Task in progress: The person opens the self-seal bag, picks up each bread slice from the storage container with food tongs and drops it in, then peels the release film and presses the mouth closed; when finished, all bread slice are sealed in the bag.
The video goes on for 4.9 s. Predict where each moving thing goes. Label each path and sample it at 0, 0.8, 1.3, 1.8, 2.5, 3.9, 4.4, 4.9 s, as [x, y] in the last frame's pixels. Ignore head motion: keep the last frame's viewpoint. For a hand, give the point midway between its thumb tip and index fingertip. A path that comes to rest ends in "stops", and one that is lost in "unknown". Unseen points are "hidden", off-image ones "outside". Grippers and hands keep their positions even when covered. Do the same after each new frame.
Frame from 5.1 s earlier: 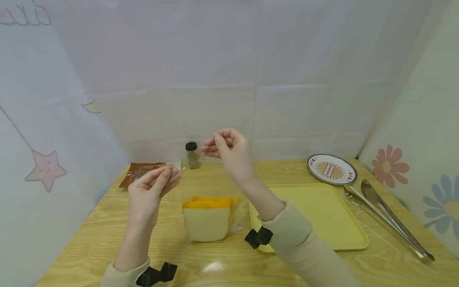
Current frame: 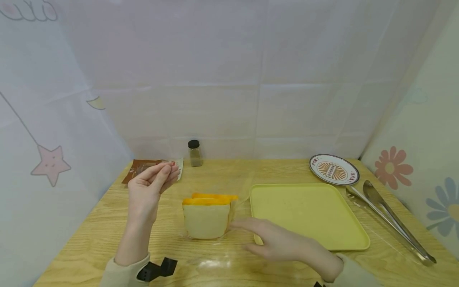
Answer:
left hand: [165, 165] [166, 166] [166, 166] [166, 165] [163, 164] [168, 171] [168, 174] [169, 177]
right hand: [229, 235] [233, 254] [241, 208] [241, 173] [238, 169] [249, 168] [250, 171] [253, 175]

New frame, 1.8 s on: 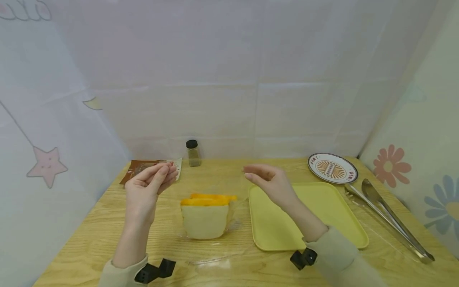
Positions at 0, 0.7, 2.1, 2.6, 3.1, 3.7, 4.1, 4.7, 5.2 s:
left hand: [163, 166] [160, 165] [165, 172] [165, 174] [166, 177] [166, 177] [169, 175] [168, 171] [171, 175]
right hand: [239, 172] [236, 169] [246, 168] [248, 171] [250, 175] [249, 174] [245, 175] [246, 173] [246, 170]

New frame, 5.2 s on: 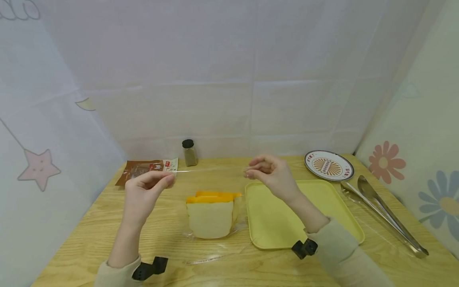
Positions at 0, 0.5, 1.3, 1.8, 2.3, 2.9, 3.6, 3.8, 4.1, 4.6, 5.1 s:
left hand: [167, 176] [165, 175] [167, 175] [168, 176] [168, 176] [166, 175] [165, 175] [164, 174] [164, 174] [157, 171] [150, 176]
right hand: [242, 170] [243, 172] [228, 175] [186, 175] [179, 181] [207, 179] [231, 177] [237, 176] [241, 175] [240, 167] [243, 172]

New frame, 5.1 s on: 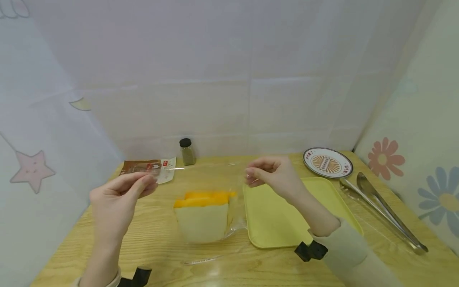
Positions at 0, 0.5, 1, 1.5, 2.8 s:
clear self-seal bag with bread slices: [203, 205] [199, 240] [205, 232] [210, 224] [204, 217]
left hand: [144, 177] [143, 202] [164, 184] [174, 186] [169, 179]
right hand: [240, 172] [240, 199] [232, 182] [232, 181] [239, 178]

